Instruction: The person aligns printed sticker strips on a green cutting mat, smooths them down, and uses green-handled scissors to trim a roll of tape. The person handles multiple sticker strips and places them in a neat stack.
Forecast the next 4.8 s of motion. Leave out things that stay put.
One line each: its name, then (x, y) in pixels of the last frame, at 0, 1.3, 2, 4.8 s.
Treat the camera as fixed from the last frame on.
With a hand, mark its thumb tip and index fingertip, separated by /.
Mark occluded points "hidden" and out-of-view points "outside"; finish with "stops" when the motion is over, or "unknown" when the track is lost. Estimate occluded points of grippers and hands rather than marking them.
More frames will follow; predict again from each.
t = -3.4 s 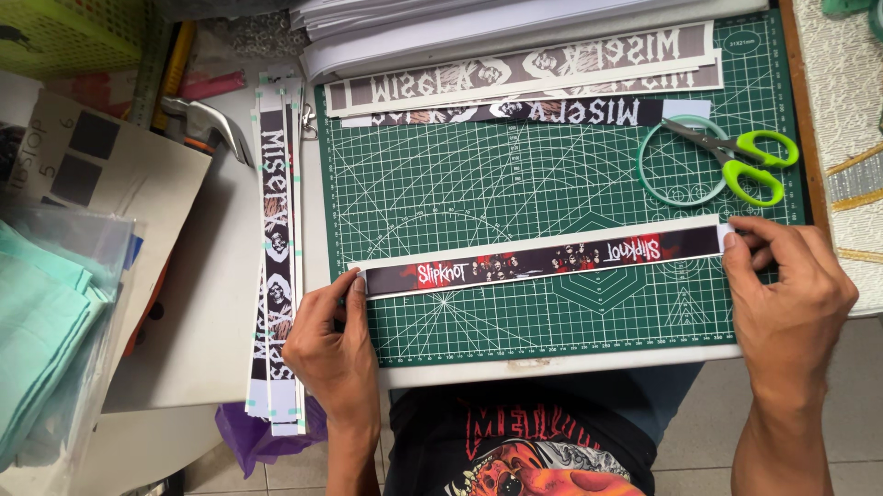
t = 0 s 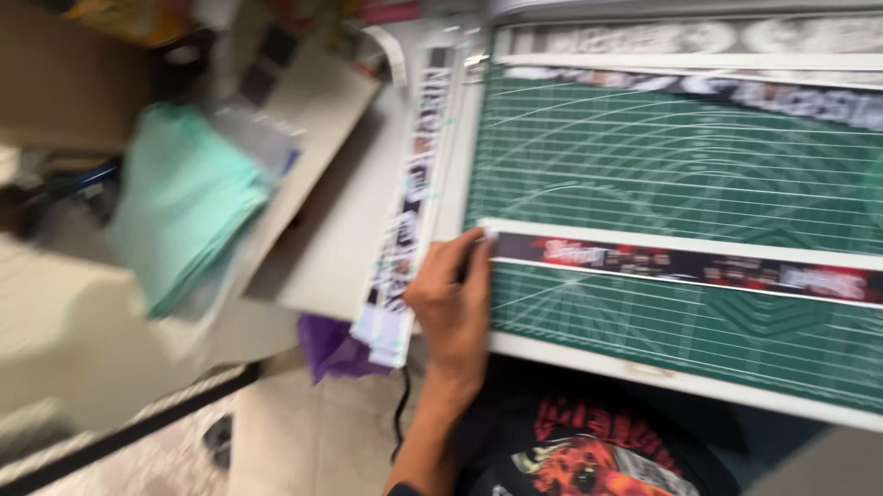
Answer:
black and red Slipknot printed strip: (690, 267) (667, 269) (669, 269) (684, 261)
right hand: (873, 285)/(874, 267) outside outside unknown

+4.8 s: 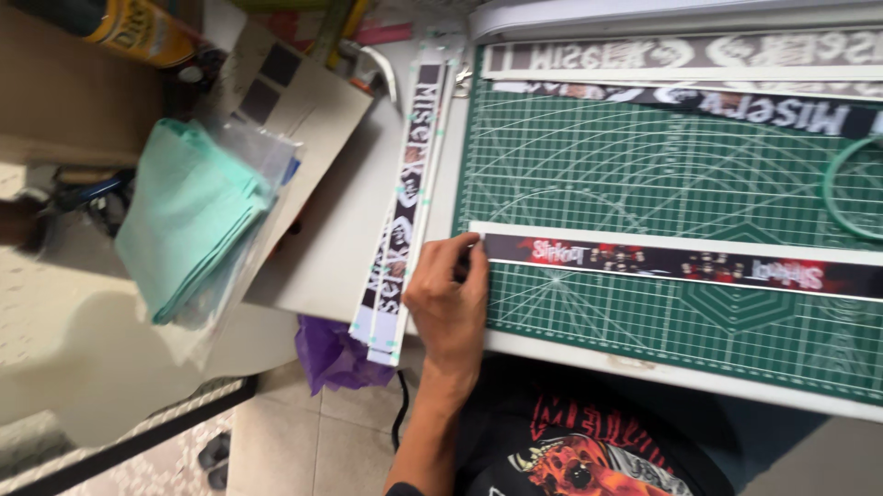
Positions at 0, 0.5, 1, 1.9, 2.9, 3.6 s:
left hand: (478, 248)/(473, 236) (469, 246)/(466, 234) (580, 300)/(562, 271) (693, 389)/(652, 269) (696, 390)/(655, 272) (690, 386)/(646, 277)

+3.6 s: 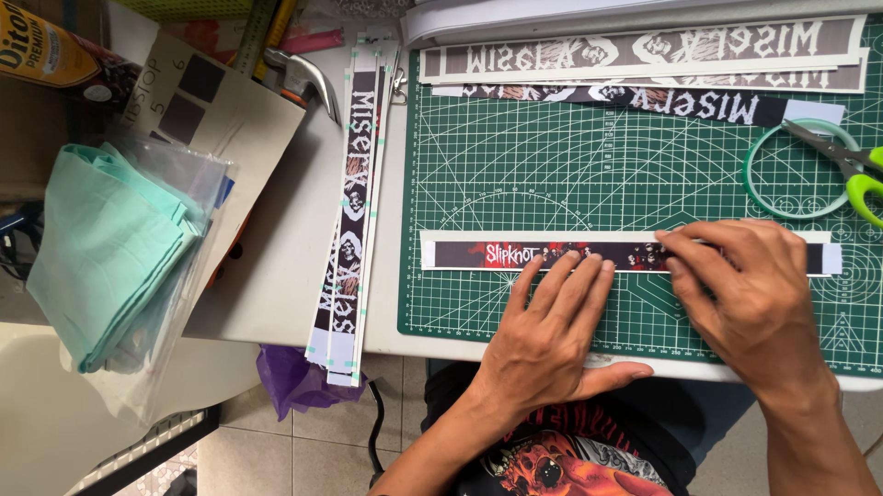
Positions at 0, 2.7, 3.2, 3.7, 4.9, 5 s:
left hand: (646, 371)/(598, 269) (618, 335)/(577, 285) (611, 340)/(566, 308) (602, 374)/(562, 319) (595, 400)/(557, 319) (595, 398)/(557, 318)

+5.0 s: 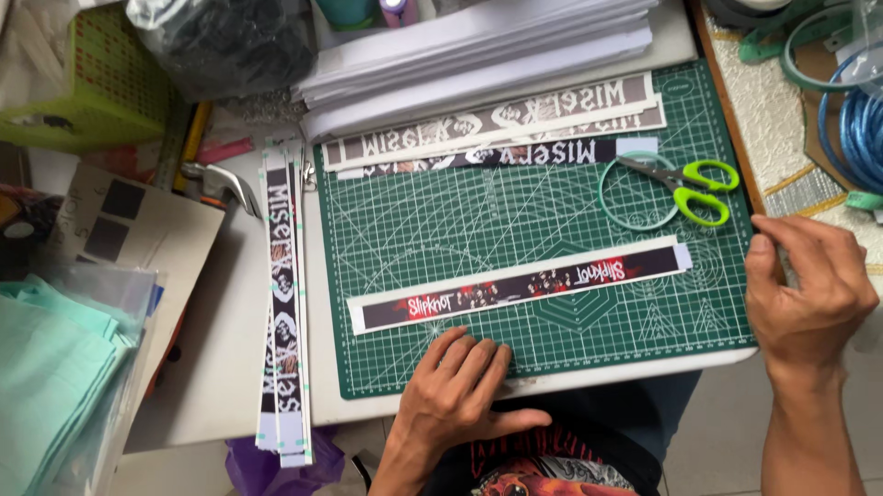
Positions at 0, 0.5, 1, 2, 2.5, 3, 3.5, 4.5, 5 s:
green-handled scissors: (677, 182) (677, 182) (683, 176) (762, 245) (747, 215) (692, 151) stops
thin green tape roll: (640, 192) (640, 192) (640, 192) (638, 179) (623, 143) (512, 233) (562, 341) (589, 344) (600, 378)
left hand: (549, 421)/(500, 352) (557, 414)/(504, 345) (560, 409)/(506, 341) (637, 211)/(625, 216) (625, 156)/(627, 161) (507, 274)/(506, 260) (566, 377)/(559, 369) (611, 403)/(588, 376) (628, 427)/(592, 353)
right hand: (769, 243)/(764, 229) (738, 193)/(736, 159) (709, 197)/(708, 154) (770, 266)/(769, 216) (741, 231)/(756, 187) (688, 155)/(717, 134) (690, 165)/(706, 150) (637, 366)/(633, 335) (635, 404)/(630, 371)

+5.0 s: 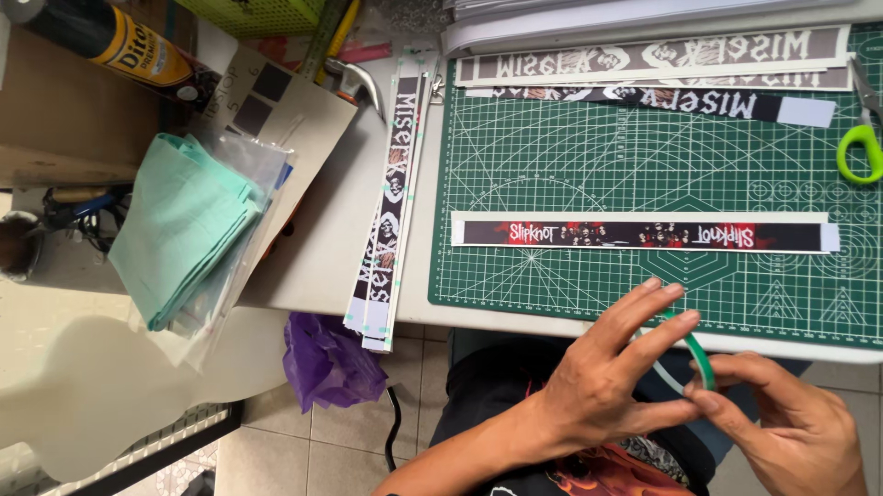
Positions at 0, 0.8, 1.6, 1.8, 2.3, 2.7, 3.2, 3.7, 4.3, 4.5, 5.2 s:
thin green tape roll: (682, 353) (648, 345) (656, 336) (657, 342) (661, 360) (656, 350) (674, 348) (639, 311) (611, 311) (610, 309) (669, 383)
left hand: (700, 408)/(686, 320) (671, 390)/(625, 283) (642, 348)/(642, 271) (632, 323)/(648, 280) (637, 337)/(658, 315) (636, 329)/(650, 296) (643, 357)/(651, 331) (666, 373)/(676, 348) (651, 350)/(655, 330) (653, 350)/(655, 330) (717, 451)/(679, 369)
right hand: (704, 396)/(707, 363) (680, 394)/(673, 372) (691, 387)/(671, 371) (692, 392)/(666, 372) (692, 395)/(661, 384) (684, 385)/(660, 378) (709, 364)/(698, 342) (693, 346)/(707, 305) (659, 350)/(679, 325) (665, 345)/(681, 325) (707, 368)/(733, 362)

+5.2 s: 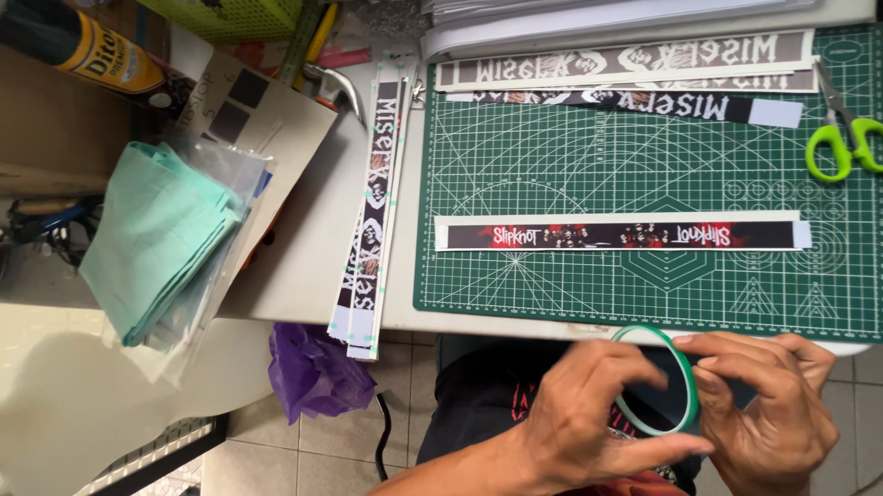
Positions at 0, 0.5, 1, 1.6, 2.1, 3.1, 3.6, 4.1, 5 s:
green-handled scissors: (842, 121) (842, 121) (842, 121) (842, 121) (842, 121) (750, 380) (721, 387) (718, 388) (716, 336)
thin green tape roll: (654, 380) (652, 416) (636, 411) (626, 427) (621, 421) (589, 398) (597, 409) (597, 408) (597, 370)
left hand: (701, 447)/(662, 367) (683, 490)/(663, 363) (673, 484)/(661, 347) (666, 493)/(667, 364) (646, 486)/(652, 361) (612, 438)/(621, 318) (617, 454)/(631, 334) (617, 460)/(632, 337) (633, 435)/(605, 282)
right hand: (689, 365)/(714, 358) (682, 360)/(691, 350) (670, 354)/(672, 343) (663, 370)/(659, 347) (807, 223)/(807, 211) (766, 430)/(694, 353) (748, 446)/(669, 377) (743, 450)/(662, 379) (678, 381)/(662, 330)

